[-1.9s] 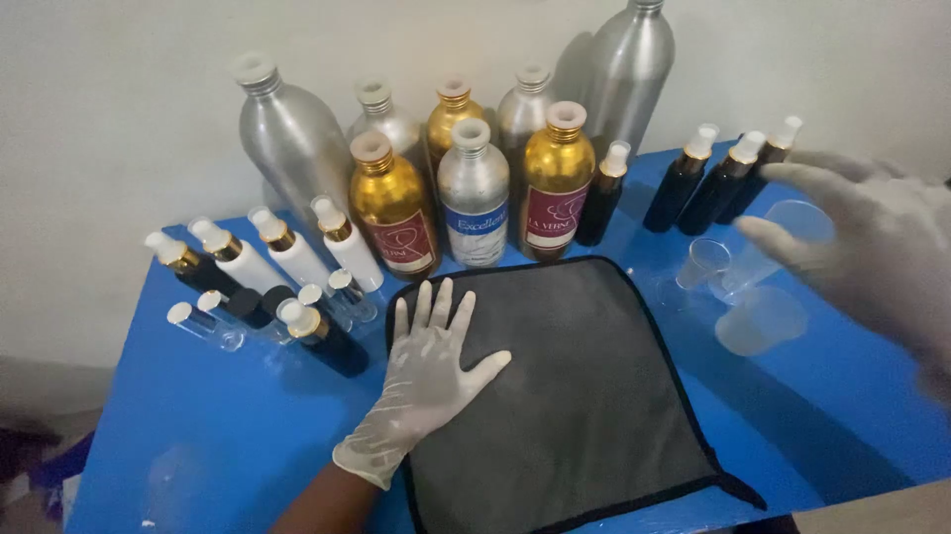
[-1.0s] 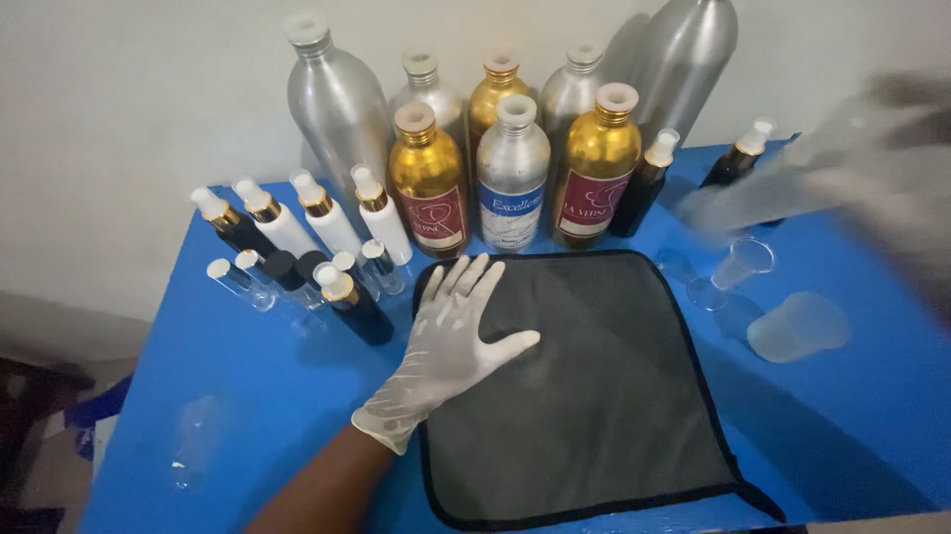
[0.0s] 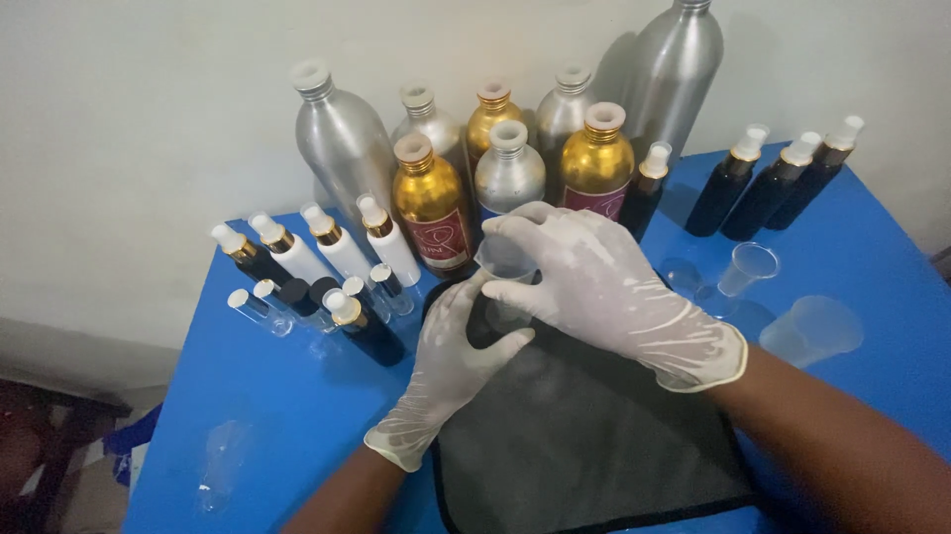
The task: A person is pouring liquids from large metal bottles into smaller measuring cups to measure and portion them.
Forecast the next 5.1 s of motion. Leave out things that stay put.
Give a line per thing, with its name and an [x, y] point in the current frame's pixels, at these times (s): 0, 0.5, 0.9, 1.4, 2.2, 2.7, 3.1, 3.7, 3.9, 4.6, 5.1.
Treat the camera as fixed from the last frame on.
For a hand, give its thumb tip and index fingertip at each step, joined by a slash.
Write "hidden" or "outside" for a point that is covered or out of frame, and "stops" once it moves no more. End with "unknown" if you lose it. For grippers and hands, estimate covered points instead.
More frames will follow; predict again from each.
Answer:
clear conical measuring cup: [507, 273] [486, 277] stops
gold metal bottle with maroon label: [596, 178] [596, 178] [596, 178] [590, 192] [609, 240] [605, 310] stops
white plastic bottle stopper: [605, 116] [605, 116] [605, 116] [619, 133] [643, 162] [635, 248] [635, 251] [638, 249] [631, 252] [634, 244] [637, 247]
left hand: [527, 340]/[486, 270] [507, 315]/[488, 294] [505, 314]/[480, 284] stops
right hand: [493, 293]/[496, 226] [480, 291]/[485, 225] [569, 126]/[602, 78] [579, 126]/[600, 99] [611, 180]/[632, 134] [602, 277]/[621, 229] [620, 260]/[642, 227] [629, 254]/[638, 236] [639, 250]/[633, 228] [621, 268]/[635, 213] [624, 273]/[645, 245]

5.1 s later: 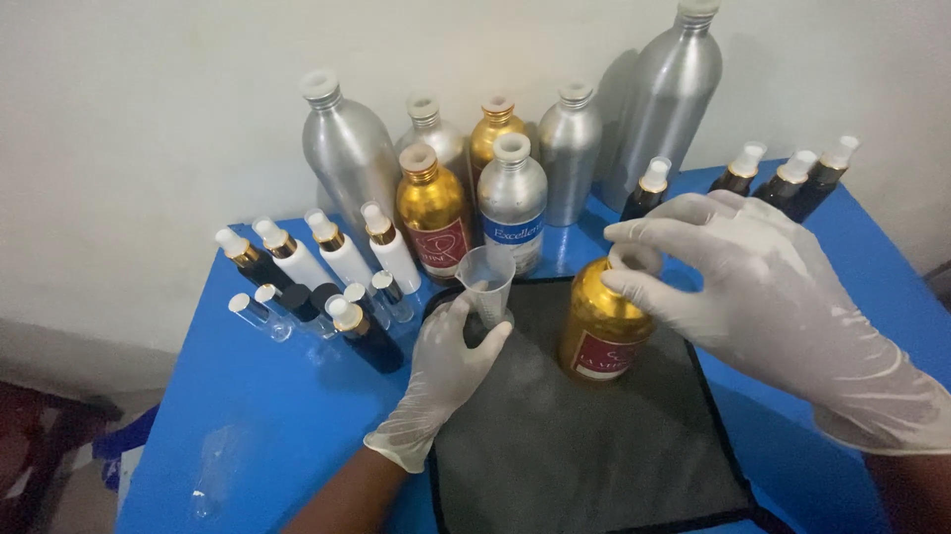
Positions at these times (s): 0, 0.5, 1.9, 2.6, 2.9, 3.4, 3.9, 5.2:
gold metal bottle with maroon label: [608, 316] [608, 316] [608, 316] [605, 319] [611, 317] [605, 318] [600, 245] [582, 263]
right hand: [622, 282]/[642, 256] [631, 306]/[612, 256] [651, 344]/[663, 321] [593, 379]/[617, 287] [588, 375]/[607, 293] [576, 368]/[597, 297] [573, 312]/[622, 216] [570, 317]/[619, 220]

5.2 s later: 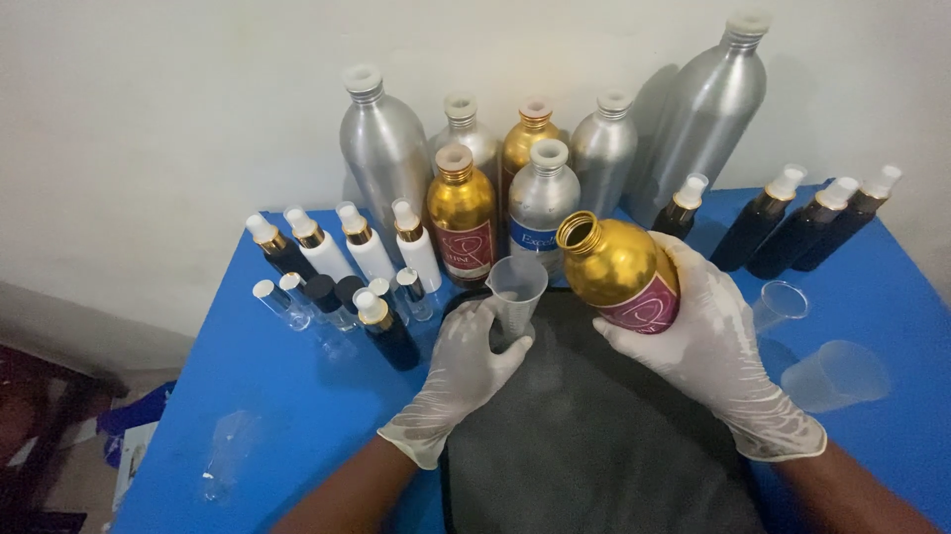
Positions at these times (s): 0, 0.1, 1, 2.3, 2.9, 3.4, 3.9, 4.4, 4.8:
left hand: [529, 340]/[510, 304] [526, 340]/[507, 302] [529, 343]/[504, 315] [531, 343]/[504, 317] [528, 342]/[502, 324] stops
right hand: [598, 328]/[655, 233] [598, 329]/[655, 233] [601, 335]/[650, 238] [607, 332]/[652, 237] [612, 331]/[652, 236] [617, 333]/[652, 234] [621, 327]/[649, 236] stops

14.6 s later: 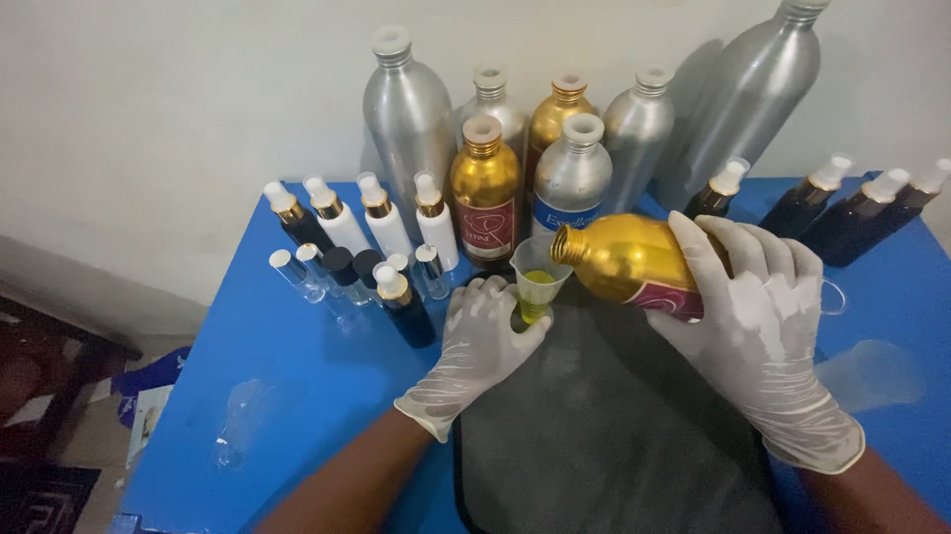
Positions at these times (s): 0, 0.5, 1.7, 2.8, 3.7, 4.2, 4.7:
gold metal bottle with maroon label: [636, 263] [633, 263] [634, 265] [635, 274] [644, 270] [646, 269] [656, 267]
right hand: [653, 310]/[677, 217] [653, 313]/[675, 219] [655, 315]/[677, 219] [625, 330]/[678, 226] stops

